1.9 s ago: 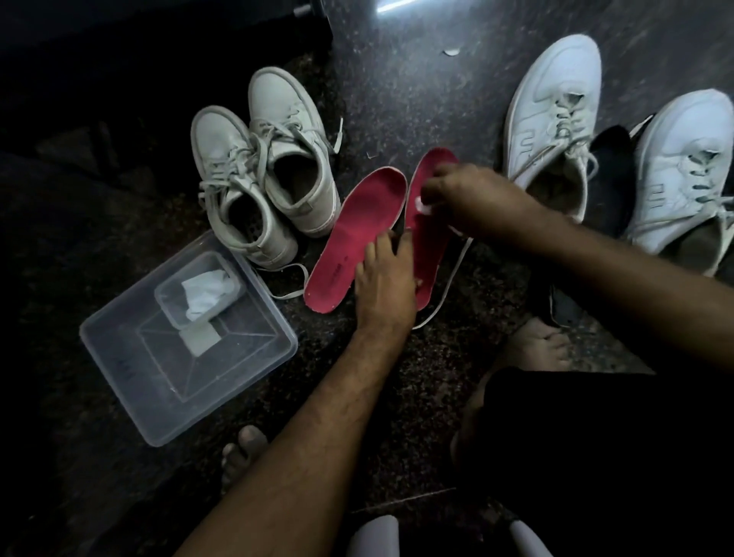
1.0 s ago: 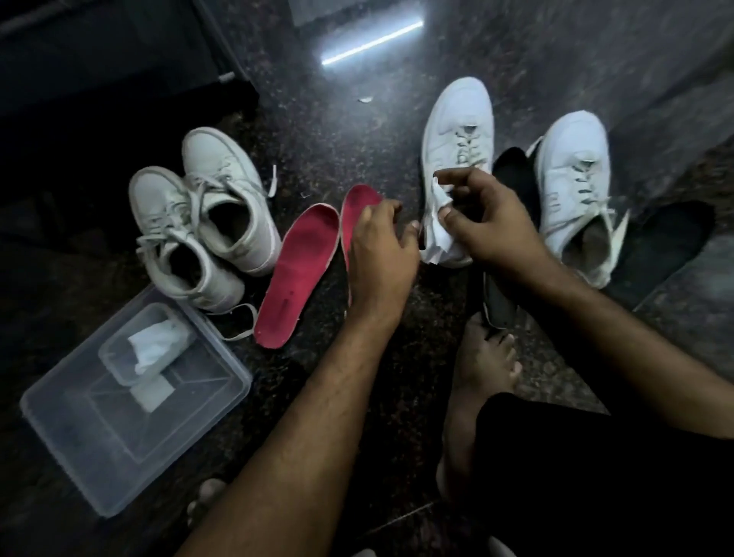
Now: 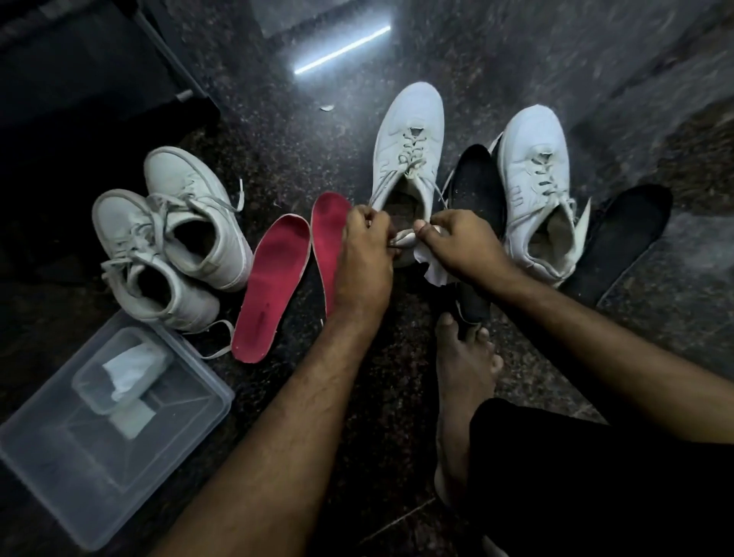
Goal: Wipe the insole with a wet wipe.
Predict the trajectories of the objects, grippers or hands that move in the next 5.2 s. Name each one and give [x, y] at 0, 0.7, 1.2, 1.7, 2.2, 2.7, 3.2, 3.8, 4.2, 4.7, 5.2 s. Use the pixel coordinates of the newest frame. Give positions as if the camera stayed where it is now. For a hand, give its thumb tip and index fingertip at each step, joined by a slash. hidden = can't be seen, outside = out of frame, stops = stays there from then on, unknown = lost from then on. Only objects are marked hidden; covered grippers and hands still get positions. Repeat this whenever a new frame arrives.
white wet wipe: [431, 260] [423, 232] [435, 284] [446, 336] [469, 306] [420, 300] [445, 215] [417, 293] [438, 270] [428, 232] [456, 213]
white low-top sneaker: [408, 161] [368, 162] stops
black insole: [478, 212] [478, 212] [479, 226] [452, 252] [434, 301] [438, 322] [437, 317] [437, 321] [434, 309] [438, 309] [437, 317]
left hand: [389, 252]/[391, 237] [388, 245]/[374, 232] [451, 267]/[448, 263] [421, 246]/[430, 279] [414, 310]/[402, 292] [422, 326]/[412, 275] [420, 331]/[404, 278] [418, 326]/[405, 278] [415, 314]/[401, 274] [421, 310]/[410, 274] [419, 313]/[408, 276]
right hand: [418, 219]/[433, 240] [424, 200]/[406, 196] [454, 270]/[478, 259] [410, 296]/[414, 300] [489, 298]/[465, 257] [436, 326]/[424, 312] [444, 229]/[451, 221] [436, 312]/[426, 298] [455, 285]/[444, 267] [447, 244]/[437, 227] [462, 229]/[461, 211]

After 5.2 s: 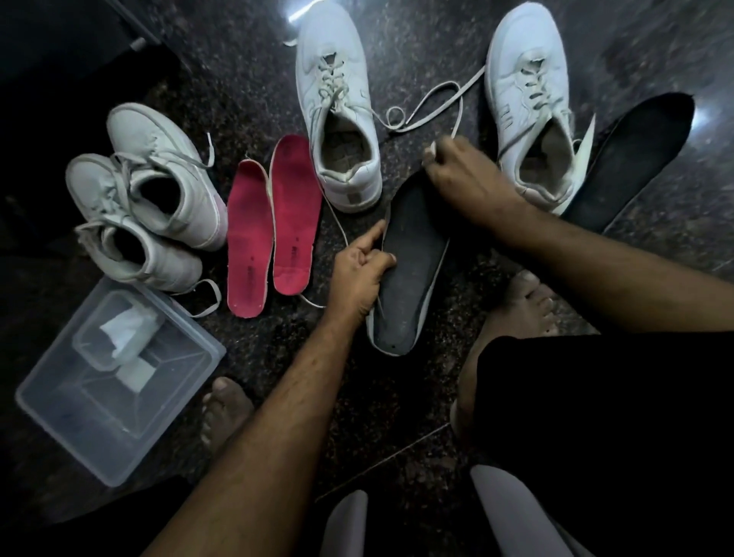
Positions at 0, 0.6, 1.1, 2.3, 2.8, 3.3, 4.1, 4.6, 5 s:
white wet wipe: [431, 150] [447, 165] [417, 217] [405, 234] [407, 238] [385, 302] [397, 232] [428, 182] [394, 174]
black insole: [409, 262] [409, 264] [405, 254] [408, 224] [407, 222] [407, 222] [405, 224] [405, 230] [404, 231]
left hand: [395, 260]/[386, 224] [384, 265]/[380, 229] [390, 253]/[378, 221] [387, 277]/[378, 257] [377, 274]/[378, 266] [376, 274]/[376, 275] [375, 273]/[374, 278] [379, 273]/[368, 268] [383, 271]/[369, 266]
right hand: [439, 168]/[438, 148] [450, 182]/[446, 159] [424, 229]/[426, 222] [422, 249]/[405, 231] [418, 248]/[410, 240] [400, 310]/[405, 305] [411, 237]/[404, 225] [443, 194]/[432, 171] [412, 188]/[396, 174]

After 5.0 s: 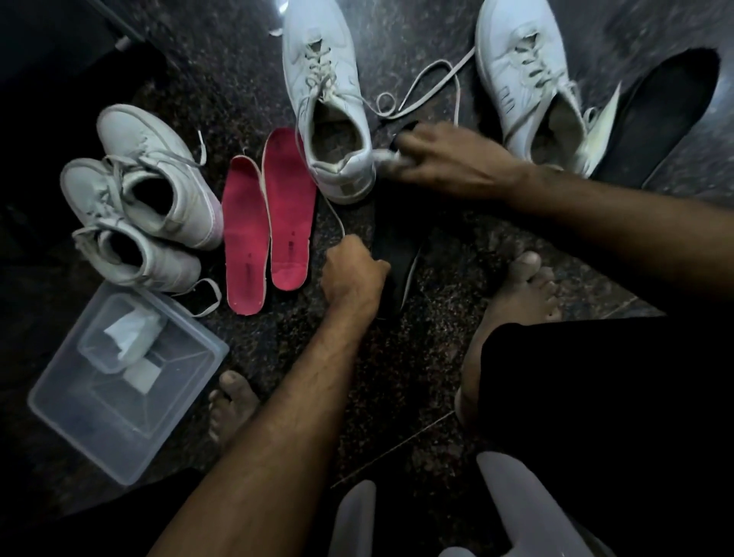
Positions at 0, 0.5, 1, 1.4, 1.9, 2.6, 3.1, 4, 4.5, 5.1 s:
white wet wipe: [388, 160] [412, 204] [428, 171] [435, 156] [451, 170] [402, 176] [396, 257] [635, 144] [639, 191] [643, 248]
black insole: [401, 218] [410, 217] [408, 213] [414, 189] [423, 178] [407, 213] [406, 209] [390, 205] stops
black insole: [651, 129] [651, 129] [651, 129] [651, 129] [651, 129] [651, 129] [651, 129] [651, 129] [646, 145] [646, 129]
left hand: [383, 260]/[368, 255] [392, 247]/[368, 253] [386, 254]/[372, 252] [389, 236]/[381, 234] [407, 251]/[404, 239] [379, 241]/[380, 250] [376, 242]/[376, 247] [570, 172]/[572, 144] [610, 223]/[598, 216] [604, 197]/[573, 207]
right hand: [407, 174]/[390, 159] [431, 217]/[413, 196] [432, 187]/[437, 181] [451, 185]/[438, 151] [460, 186]/[458, 176] [416, 187]/[427, 182] [422, 267]/[409, 259] [657, 157]/[632, 125] [627, 195]/[637, 213] [618, 220]/[626, 248]

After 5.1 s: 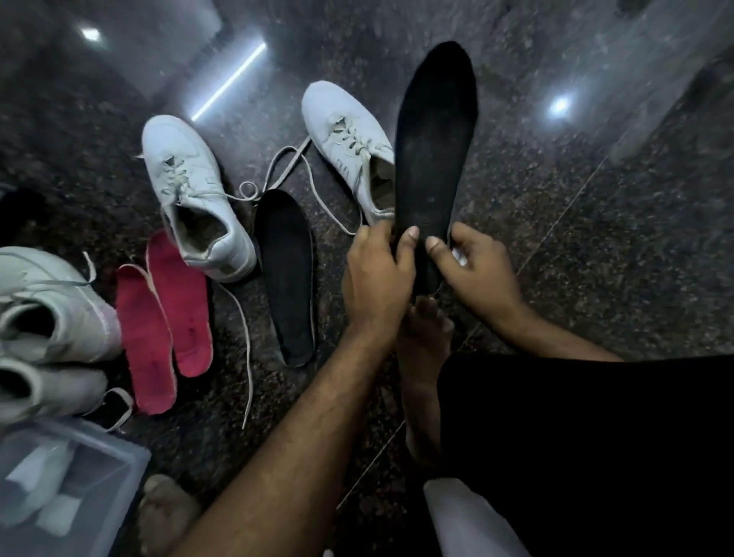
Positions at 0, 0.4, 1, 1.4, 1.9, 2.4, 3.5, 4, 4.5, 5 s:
white wet wipe: [459, 256] [341, 315] [287, 297] [268, 225] [271, 292] [301, 233] [297, 217] [297, 278] [318, 239] [325, 278]
black insole: [434, 167] [302, 245] [302, 277] [303, 293] [311, 300] [311, 290] [314, 291] [321, 303] [307, 299] [330, 311]
left hand: [411, 226]/[399, 238] [286, 292]/[287, 314] [290, 305]/[295, 313] [286, 316]/[284, 337] [289, 320]/[291, 330] [291, 319]/[289, 327] [291, 320]/[289, 330] [295, 324]/[295, 334] [283, 326]/[283, 348] [311, 329]/[297, 288]
right hand: [433, 239]/[448, 260] [314, 292]/[355, 306] [301, 298]/[292, 288] [281, 233]/[281, 222] [287, 297]/[279, 289] [310, 239]/[310, 229] [299, 231]/[300, 215] [311, 276]/[300, 266] [316, 242]/[321, 233] [323, 277]/[316, 259]

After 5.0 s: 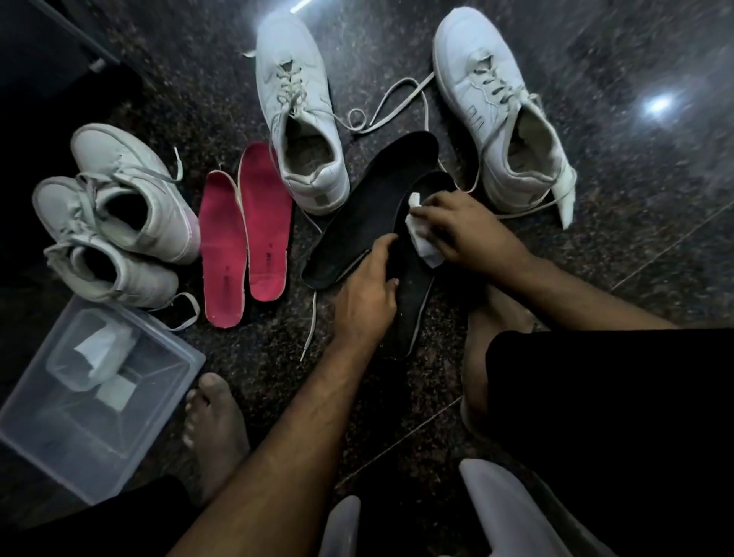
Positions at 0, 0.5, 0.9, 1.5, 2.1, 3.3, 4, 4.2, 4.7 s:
white wet wipe: [422, 234] [414, 239] [407, 240] [413, 223] [437, 195] [402, 275] [418, 226] [397, 251] [450, 203]
black insole: [415, 270] [418, 277] [411, 274] [407, 274] [414, 273] [413, 244] [418, 215] [418, 214] [415, 204]
left hand: [395, 283]/[392, 237] [396, 289]/[398, 233] [383, 285]/[385, 236] [379, 281]/[382, 236] [389, 286]/[383, 234] [385, 262]/[380, 256] [383, 261]/[383, 273] [380, 258]/[383, 266] [377, 247]/[383, 259]
right hand: [422, 232]/[417, 212] [423, 255]/[418, 246] [415, 250]/[407, 238] [421, 231]/[406, 210] [442, 208]/[435, 184] [414, 288]/[412, 282] [435, 237]/[425, 227] [409, 262]/[411, 254] [437, 226]/[443, 226]

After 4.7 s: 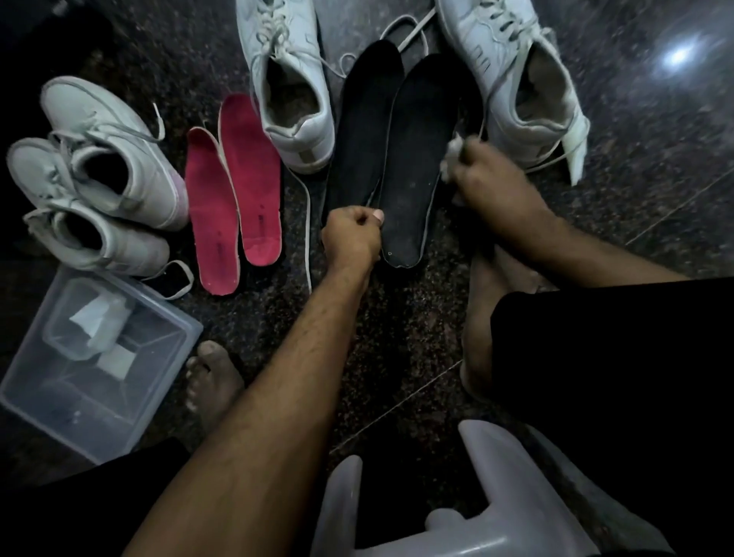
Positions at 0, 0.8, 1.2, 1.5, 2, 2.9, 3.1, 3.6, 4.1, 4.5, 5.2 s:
white wet wipe: [452, 158] [414, 187] [393, 214] [392, 184] [391, 189] [392, 182] [426, 131] [404, 176] [423, 131] [420, 159] [432, 160]
black insole: [414, 161] [410, 148] [411, 148] [411, 164] [406, 208] [399, 231] [397, 231] [397, 230] [397, 230] [399, 229] [396, 221]
left hand: [375, 208]/[381, 221] [376, 208]/[385, 219] [376, 213]/[386, 225] [385, 210]/[386, 230] [386, 211]/[371, 199] [376, 234]/[374, 168] [374, 233]/[375, 162] [373, 232]/[377, 160] [374, 232]/[372, 165] [370, 226]/[372, 173] [365, 216]/[373, 181]
right hand: [437, 184]/[444, 184] [422, 203]/[417, 184] [408, 233]/[401, 218] [413, 202]/[395, 185] [405, 217]/[398, 202] [407, 205]/[404, 191] [428, 151]/[437, 138] [414, 198]/[408, 180] [428, 143]/[432, 123] [422, 171]/[433, 171] [437, 172]/[440, 154]

